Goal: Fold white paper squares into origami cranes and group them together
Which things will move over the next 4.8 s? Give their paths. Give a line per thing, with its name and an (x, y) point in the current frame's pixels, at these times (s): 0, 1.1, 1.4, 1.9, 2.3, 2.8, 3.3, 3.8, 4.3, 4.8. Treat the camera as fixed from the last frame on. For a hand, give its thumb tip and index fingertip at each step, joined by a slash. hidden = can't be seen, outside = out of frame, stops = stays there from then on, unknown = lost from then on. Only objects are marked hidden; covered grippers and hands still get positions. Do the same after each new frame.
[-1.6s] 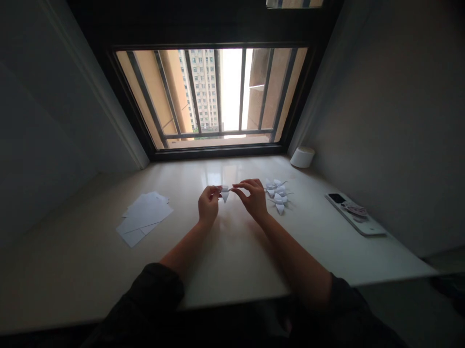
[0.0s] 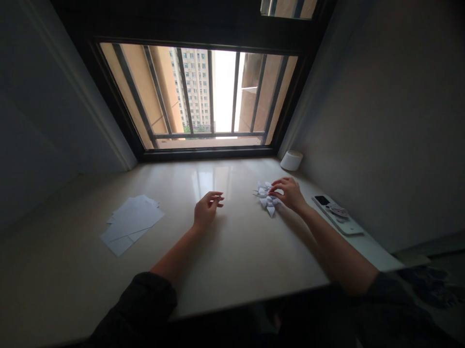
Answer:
white paper square: (135, 216) (135, 216) (135, 216) (136, 216) (135, 210) (197, 194) (205, 194) (213, 196) (214, 198) (216, 199)
left hand: (221, 198)/(223, 194) (219, 196)/(220, 194) (207, 191)/(206, 184) (152, 224)/(133, 213) (148, 215)/(129, 208) (206, 186)/(204, 186) (212, 193)/(211, 192) (211, 193)/(208, 192) (211, 194)/(210, 189) (215, 196)/(210, 187)
right hand: (270, 193)/(271, 193) (253, 184)/(251, 185) (215, 207)/(211, 200) (214, 212)/(211, 206) (214, 213)/(211, 206) (210, 210)/(219, 194) (217, 201)/(219, 202) (224, 196)/(225, 195) (223, 198)/(223, 190) (222, 198)/(222, 189)

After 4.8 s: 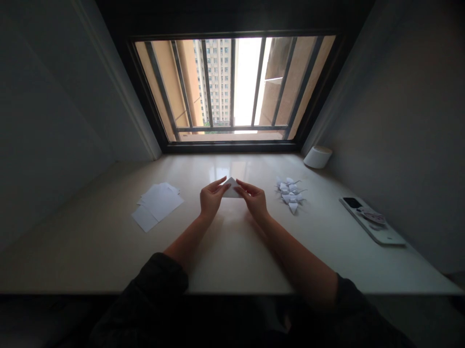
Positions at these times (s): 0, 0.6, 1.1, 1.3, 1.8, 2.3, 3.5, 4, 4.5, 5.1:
left hand: (230, 186)/(226, 177) (231, 186)/(226, 179) (230, 187)/(227, 180) (230, 186)/(226, 180) (227, 185)/(225, 183) (230, 186)/(230, 185) (224, 182)/(223, 188) (235, 188)/(233, 185) (237, 194)/(237, 192) (237, 195)/(238, 194)
right hand: (237, 188)/(238, 181) (238, 187)/(238, 180) (238, 187)/(238, 181) (237, 187)/(237, 182) (236, 187)/(244, 177) (233, 188)/(233, 189) (234, 188)/(234, 193) (238, 187)/(239, 192) (246, 181)/(244, 185) (255, 178)/(255, 183)

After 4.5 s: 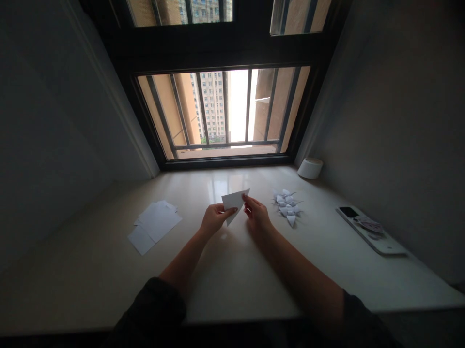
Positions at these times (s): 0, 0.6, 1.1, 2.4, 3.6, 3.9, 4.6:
white paper square: (234, 201) (236, 202) (235, 199) (234, 196) (223, 204) (225, 203) (228, 195)
left hand: (236, 209)/(236, 207) (236, 211)/(237, 209) (231, 206)/(230, 209) (228, 203)/(229, 203) (206, 194)/(207, 200) (201, 192)/(204, 198) (225, 200)/(226, 205)
right hand: (244, 196)/(243, 200) (253, 193)/(253, 198) (257, 191)/(254, 197) (232, 206)/(231, 211) (224, 213)/(224, 220) (226, 212)/(226, 218) (232, 204)/(230, 210)

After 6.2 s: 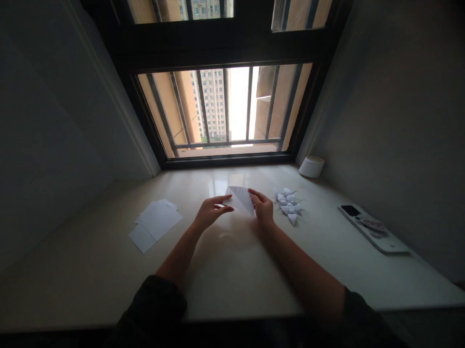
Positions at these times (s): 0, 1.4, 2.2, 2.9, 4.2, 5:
white paper square: (241, 198) (226, 191) (232, 188) (231, 190) (230, 201) (229, 206)
left hand: (234, 208)/(232, 196) (209, 190)/(209, 195) (218, 194)/(217, 196) (220, 195)/(217, 190) (226, 199)/(224, 192) (228, 202)/(227, 197)
right hand: (252, 196)/(249, 191) (245, 194)/(242, 196) (248, 192)/(249, 195) (248, 193)/(249, 194) (236, 201)/(238, 194) (236, 202)/(235, 195)

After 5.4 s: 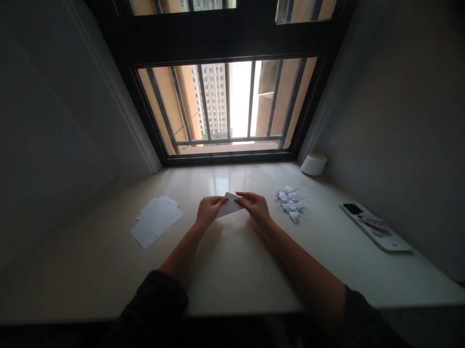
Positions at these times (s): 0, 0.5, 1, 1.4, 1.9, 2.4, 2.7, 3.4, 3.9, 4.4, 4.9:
white paper square: (230, 204) (229, 199) (235, 196) (230, 196) (229, 197) (234, 192) (235, 191) (237, 194) (236, 195) (239, 196) (232, 194)
left hand: (229, 199)/(229, 199) (225, 195)/(226, 196) (227, 196)/(229, 197) (222, 194)/(225, 195) (222, 193)/(225, 196) (235, 202)/(235, 204) (237, 202)/(236, 204) (238, 203)/(237, 206) (237, 203)/(236, 206) (239, 204)/(237, 207) (229, 201)/(226, 204)
right hand: (237, 200)/(236, 194) (240, 195)/(242, 189) (233, 199)/(234, 205) (231, 199)/(233, 206) (232, 201)/(234, 207) (238, 197)/(239, 203) (242, 194)/(242, 200) (253, 188)/(252, 196) (255, 190)/(253, 193) (257, 192)/(256, 192) (254, 189)/(251, 187)

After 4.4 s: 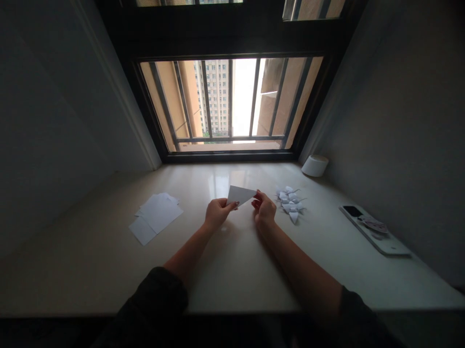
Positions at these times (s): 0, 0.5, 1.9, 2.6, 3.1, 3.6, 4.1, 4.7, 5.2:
white paper square: (239, 194) (233, 193) (236, 190) (231, 195) (229, 196) (226, 199) (224, 199) (231, 191) (234, 195)
left hand: (239, 203)/(237, 206) (230, 200)/(227, 203) (230, 196)/(230, 195) (219, 188)/(217, 189) (213, 187)/(213, 187) (209, 186)/(211, 190) (203, 185)/(205, 188) (226, 192)/(226, 197) (228, 197)/(220, 179)
right hand: (258, 192)/(257, 192) (255, 188)/(252, 186) (231, 204)/(231, 208) (227, 209)/(228, 215) (225, 210)/(227, 217) (224, 213)/(226, 218) (223, 214)/(225, 220) (232, 201)/(230, 208) (241, 195)/(240, 196)

